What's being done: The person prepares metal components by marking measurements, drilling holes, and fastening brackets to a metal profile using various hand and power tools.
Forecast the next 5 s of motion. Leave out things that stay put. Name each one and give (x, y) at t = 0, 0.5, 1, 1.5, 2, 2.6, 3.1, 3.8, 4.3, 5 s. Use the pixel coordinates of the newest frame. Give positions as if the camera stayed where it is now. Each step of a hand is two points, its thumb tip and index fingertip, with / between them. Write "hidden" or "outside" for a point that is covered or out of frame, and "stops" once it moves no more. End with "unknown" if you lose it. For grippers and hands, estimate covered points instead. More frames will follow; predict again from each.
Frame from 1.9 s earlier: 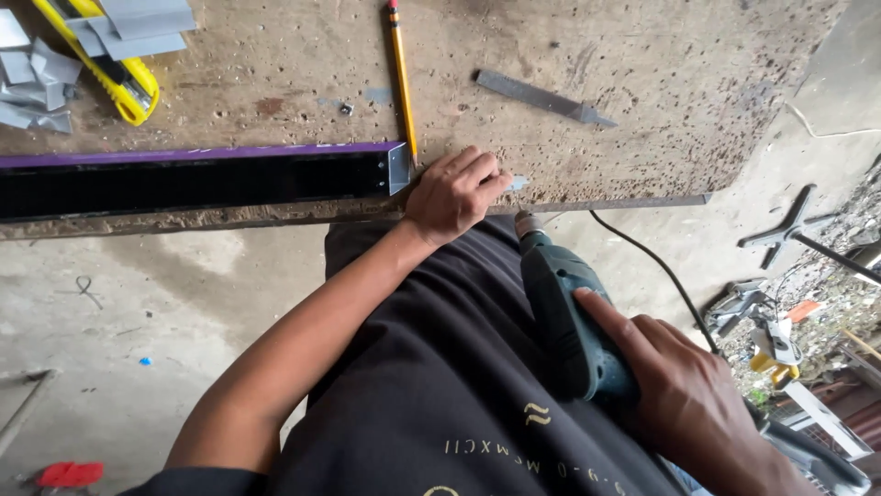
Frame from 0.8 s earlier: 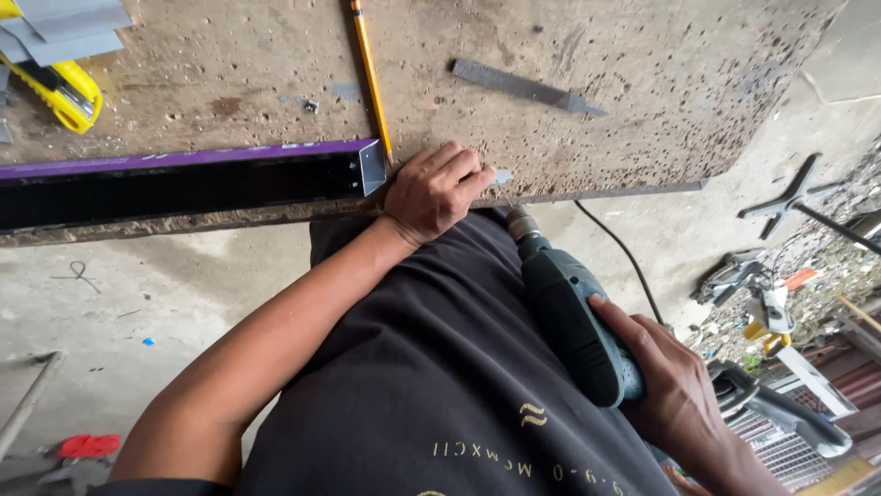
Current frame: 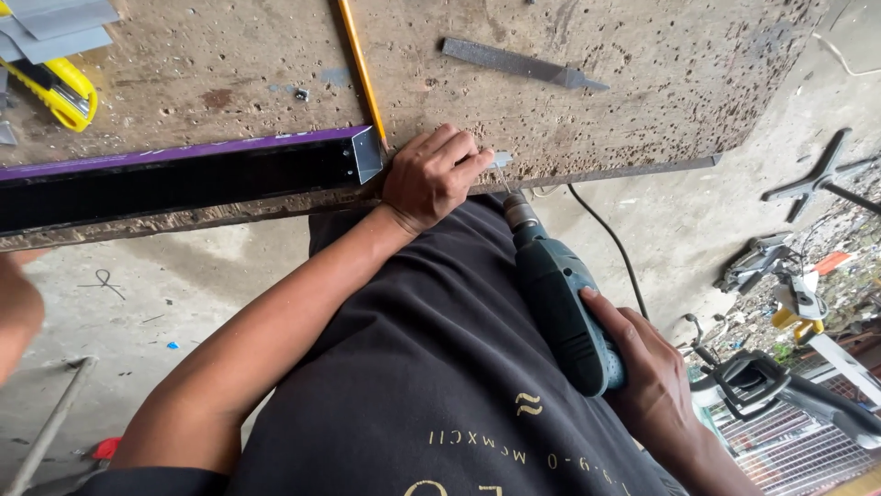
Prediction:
teal electric drill: (567, 311) (559, 313) (565, 305) (563, 292) (568, 303) (681, 296) (661, 295) (606, 285) (590, 284) (584, 289)
small aluminum angle bracket: (500, 160) (498, 158) (496, 156) (494, 156) (492, 158) (493, 170) (504, 165) (491, 143) (491, 145) (495, 155)
left hand: (482, 148)/(489, 153) (482, 149)/(489, 152) (478, 150)/(483, 151) (481, 154)/(483, 151) (481, 162)/(479, 154) (515, 124)/(516, 135) (501, 150)/(489, 167) (471, 135)/(471, 137) (482, 136)/(476, 142) (476, 159)/(480, 163)
right hand: (590, 359)/(593, 293) (589, 360)/(581, 295) (609, 356)/(583, 279) (605, 343)/(579, 270) (615, 380)/(588, 282) (662, 358)/(710, 280) (647, 355)/(690, 280) (629, 351)/(638, 270) (616, 350)/(619, 268) (600, 351)/(610, 274)

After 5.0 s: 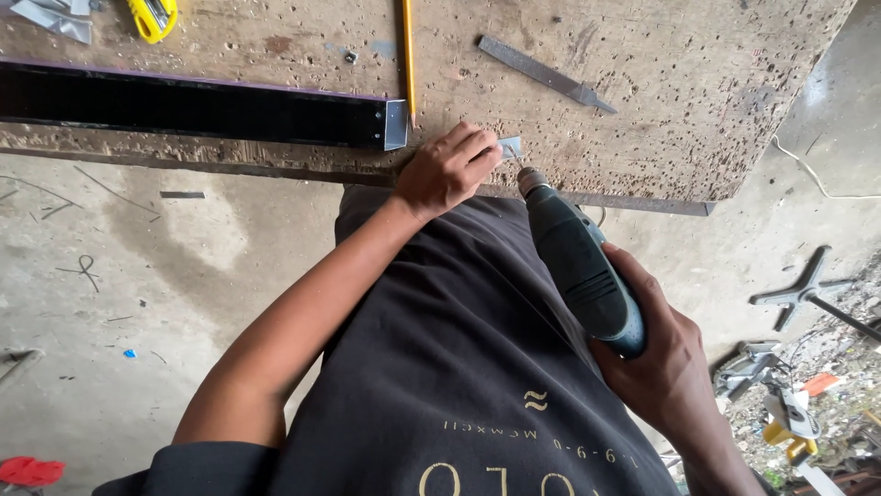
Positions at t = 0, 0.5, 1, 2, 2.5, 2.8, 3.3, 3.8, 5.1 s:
teal electric drill: (584, 267) (578, 269) (590, 267) (583, 272) (582, 273) (576, 271) (578, 271) (567, 272) (576, 274)
right hand: (595, 338)/(611, 249) (592, 343)/(607, 258) (606, 335)/(615, 245) (608, 339)/(603, 253) (623, 352)/(597, 245) (630, 338)/(588, 241) (613, 341)/(594, 241) (604, 347)/(588, 247) (607, 347)/(594, 255)

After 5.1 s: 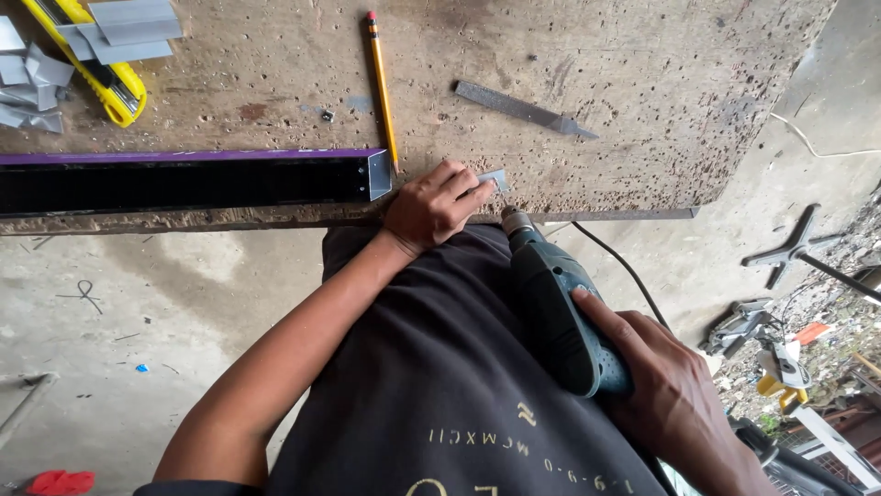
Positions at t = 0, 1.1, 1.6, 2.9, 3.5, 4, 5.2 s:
teal electric drill: (567, 313) (578, 302) (569, 297) (556, 303) (549, 290) (747, 246) (711, 132)
small aluminum angle bracket: (494, 182) (494, 183) (489, 179) (490, 176) (485, 177) (491, 182) (222, 172)
flat metal file: (523, 112) (523, 112) (523, 112) (523, 112) (523, 112) (523, 112) (521, 94)
left hand: (467, 189)/(490, 183) (478, 190)/(486, 187) (477, 184)/(483, 185) (476, 184)/(480, 184) (473, 184)/(478, 183) (478, 186)/(480, 190) (219, 174)/(228, 158)
right hand: (600, 380)/(583, 296) (633, 357)/(577, 273) (631, 365)/(574, 280) (610, 370)/(568, 288) (607, 364)/(562, 275) (736, 325)/(737, 246) (527, 110)/(553, 87)

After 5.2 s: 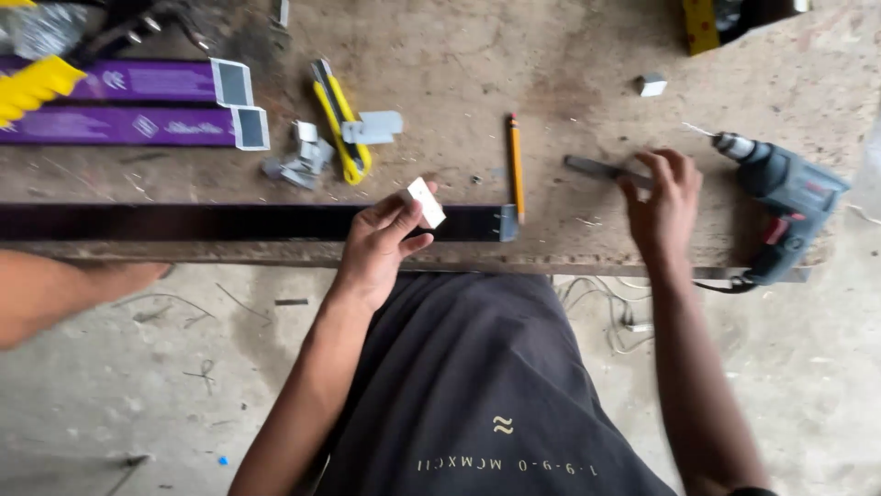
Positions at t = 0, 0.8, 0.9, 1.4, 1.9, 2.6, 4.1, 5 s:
small aluminum angle bracket: (425, 203) (451, 154) (441, 131) (427, 153) (448, 207) (501, 225) (508, 218) (502, 222)
flat metal file: (613, 174) (468, 138) (469, 145) (466, 182) (647, 133) stops
left hand: (426, 201)/(428, 196) (456, 161)/(444, 159) (449, 148)/(433, 151) (410, 167)/(400, 179) (439, 195)/(429, 184) (484, 243)/(501, 199) (499, 238)/(503, 197) (516, 244)/(502, 192)
right hand: (618, 185)/(639, 165) (499, 232)/(480, 163) (505, 248)/(482, 182) (513, 282)/(490, 222) (518, 234)/(546, 166) (506, 232)/(513, 223) (505, 216)/(510, 219) (509, 233)/(512, 184)

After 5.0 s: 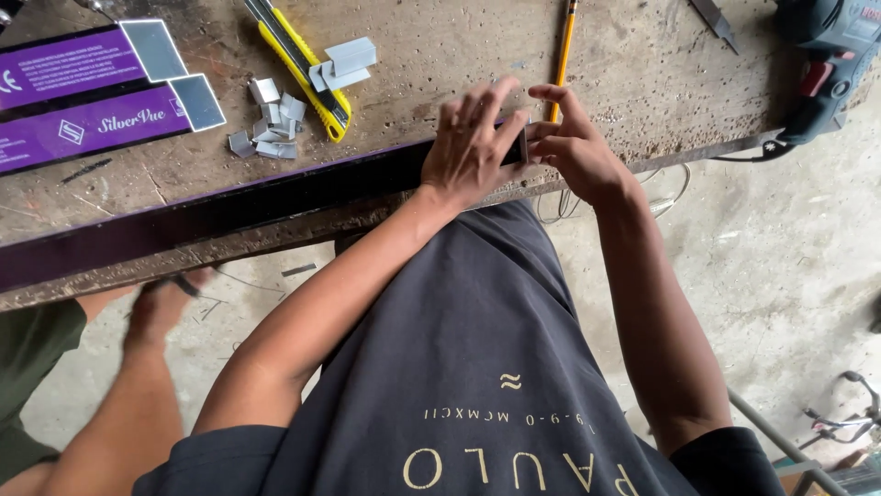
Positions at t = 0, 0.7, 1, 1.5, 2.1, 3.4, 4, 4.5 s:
small aluminum angle bracket: (524, 143) (531, 141) (523, 142) (505, 143) (473, 145) (517, 148) (526, 152) (525, 160)
yellow-handled rivet gun: outside outside outside outside outside (709, 311) (609, 261) (565, 252)
long black metal profile: (262, 205) (299, 193) (395, 173) (97, 232) (187, 229) (319, 192) (294, 196) (291, 210)
left hand: (547, 166)/(520, 109) (552, 170)/(525, 114) (546, 160)/(526, 115) (514, 160)/(513, 100) (53, 32)/outside (551, 133)/(528, 126) (527, 149)/(518, 140) (523, 150)/(538, 152)
right hand: (538, 156)/(530, 97) (549, 156)/(515, 93) (552, 148)/(515, 82) (379, 85)/(371, 64) outside (600, 282)/(592, 259) (539, 267)/(544, 240) (526, 267)/(534, 239)

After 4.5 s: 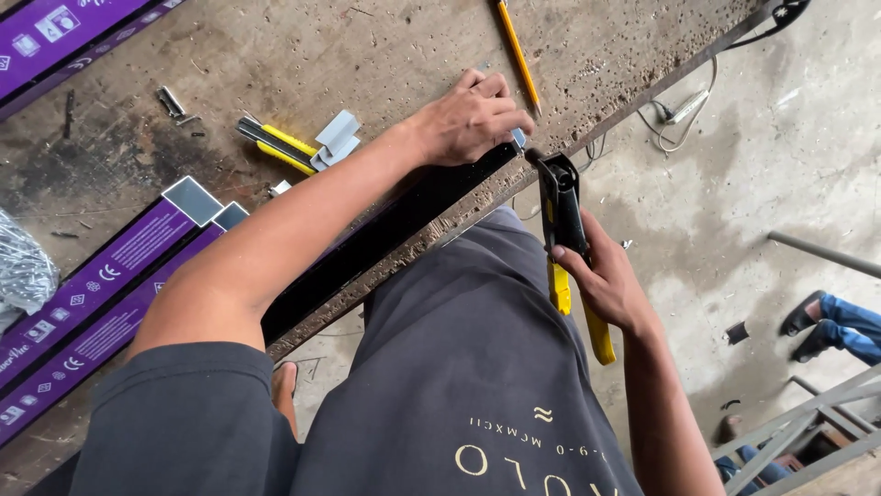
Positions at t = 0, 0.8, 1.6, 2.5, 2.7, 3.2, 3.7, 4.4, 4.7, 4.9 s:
yellow-handled rivet gun: (569, 241) (548, 245) (545, 237) (562, 236) (554, 233) (557, 230) (560, 229) (584, 217) (573, 225) (564, 232)
long black metal profile: (337, 269) (337, 269) (342, 268) (356, 269) (355, 272) (339, 273) (357, 271) (361, 262) (365, 262) (347, 276)
left hand: (511, 135)/(526, 131) (514, 133)/(528, 134) (493, 144)/(530, 132) (488, 142)/(542, 123) (492, 146)/(530, 134) (489, 145)/(529, 139) (497, 148)/(538, 137) (496, 151)/(540, 130) (497, 150)/(540, 130) (494, 144)/(540, 129)
right hand: (556, 245)/(554, 213) (541, 240)/(538, 218) (523, 236)/(544, 228) (545, 242)/(567, 230) (544, 244)/(567, 235) (552, 236)/(580, 234) (545, 243)/(563, 243) (546, 222)/(592, 202) (571, 242)/(583, 220) (539, 247)/(566, 234)

